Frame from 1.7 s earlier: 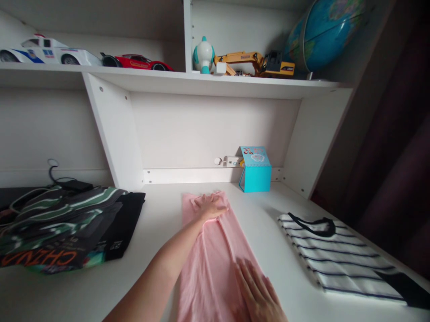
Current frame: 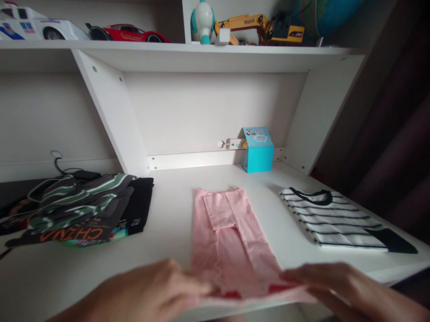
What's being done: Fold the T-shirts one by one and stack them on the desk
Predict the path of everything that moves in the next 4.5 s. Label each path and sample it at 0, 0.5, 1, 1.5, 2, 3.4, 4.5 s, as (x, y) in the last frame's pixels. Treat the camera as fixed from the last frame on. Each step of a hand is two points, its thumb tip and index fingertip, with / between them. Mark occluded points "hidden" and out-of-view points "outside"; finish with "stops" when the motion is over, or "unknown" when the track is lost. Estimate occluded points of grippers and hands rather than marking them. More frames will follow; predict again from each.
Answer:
pink T-shirt with lettering: (232, 246) (222, 211) (223, 211) (219, 177) (224, 232) (237, 232) (350, 217)
left hand: (197, 295)/(208, 304) (202, 194)/(201, 194) (202, 194)/(204, 193) (195, 177)/(203, 170) (254, 294)/(257, 259) (210, 216)/(206, 201) (279, 214)/(274, 191)

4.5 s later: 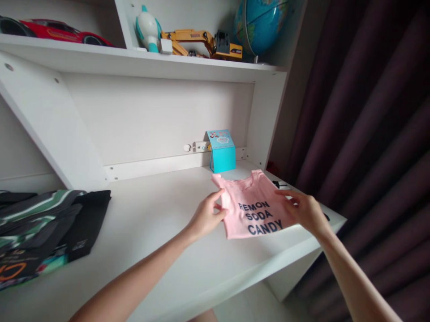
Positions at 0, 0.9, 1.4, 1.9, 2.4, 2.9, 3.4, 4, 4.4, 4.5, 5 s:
pink T-shirt with lettering: (255, 206) (276, 208) (270, 207) stops
green and gray striped T-shirt: (34, 219) (34, 219) (34, 219) outside outside (124, 258) (125, 232) (144, 125) (167, 229) (165, 243) (182, 242)
left hand: (227, 211)/(225, 190) (263, 219)/(256, 205) (121, 205)/(125, 200) (9, 207)/(2, 213) (116, 164)/(127, 169) (150, 216)/(148, 211) (63, 201)/(72, 203) outside/(5, 68) (81, 303)/(98, 296) (90, 317)/(109, 305) (157, 208)/(153, 197)

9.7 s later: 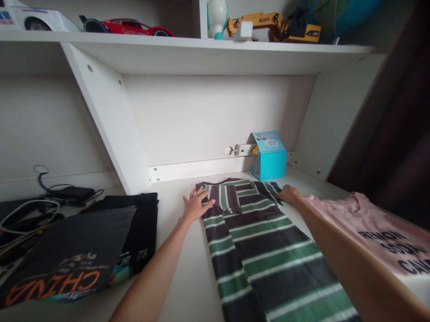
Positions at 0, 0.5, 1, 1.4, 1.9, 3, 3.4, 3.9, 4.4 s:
green and gray striped T-shirt: (262, 250) (261, 251) (261, 262) (262, 273) (252, 265) (249, 265) (255, 267) (261, 265) outside
left hand: (214, 201)/(211, 192) (216, 204)/(218, 193) (210, 197)/(212, 190) (218, 193)/(219, 192) (220, 201)/(217, 192) (249, 196)/(235, 185) (251, 206)/(237, 189) outside outside
right hand: (275, 190)/(280, 190) (249, 178)/(243, 174) (281, 254)/(269, 231) (344, 285)/(331, 275) (309, 301)/(288, 263) (304, 316)/(284, 272) (304, 317)/(284, 271) outside unknown

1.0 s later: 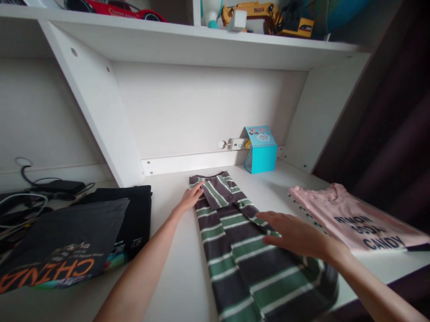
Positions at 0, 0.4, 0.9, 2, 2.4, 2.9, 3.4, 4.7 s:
green and gray striped T-shirt: (249, 246) (249, 255) (241, 249) (238, 250) (243, 251) (246, 247) (275, 287) (238, 215)
left hand: (203, 190)/(205, 183) (211, 186)/(212, 184) (212, 193)/(209, 185) (240, 188)/(228, 178) (240, 197)/(229, 181) outside/(265, 321) outside (204, 189)/(204, 187)
right hand: (266, 238)/(256, 219) (316, 261)/(307, 254) (287, 275)/(271, 246) (282, 288)/(268, 253) (282, 288)/(268, 253) outside/(297, 296) unknown

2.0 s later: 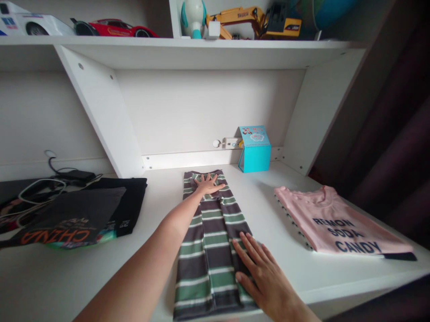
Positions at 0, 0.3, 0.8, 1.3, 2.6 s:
green and gray striped T-shirt: (212, 240) (211, 240) (214, 237) (201, 258) (214, 209)
left hand: (225, 186)/(218, 176) (219, 193)/(213, 178) (176, 318)/(211, 295) (172, 296)/(190, 296) (187, 183)/(188, 182)
right hand: (238, 274)/(234, 244) (237, 274)/(234, 244) (263, 316)/(244, 280) unknown

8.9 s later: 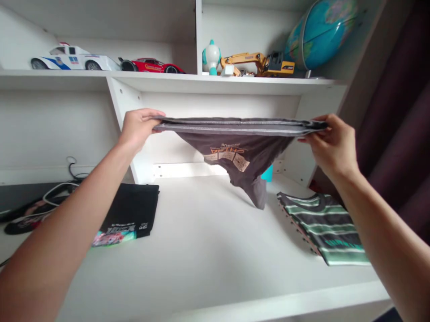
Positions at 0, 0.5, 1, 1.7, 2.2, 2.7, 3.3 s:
dark gray CHINA T-shirt: (239, 152) (234, 242) (226, 240) (227, 235) (231, 241) (228, 244) (228, 241)
left hand: (163, 121)/(165, 116) (189, 266)/(197, 259) (200, 206)/(195, 197) (177, 206)/(173, 208) (179, 200)/(182, 198) (180, 198)/(181, 195) (192, 199)/(195, 196)
right hand: (300, 134)/(304, 127) (307, 261)/(292, 245) (243, 218)/(243, 206) (246, 219)/(245, 209) (244, 217)/(245, 206) (244, 216)/(245, 205) (241, 199)/(242, 193)

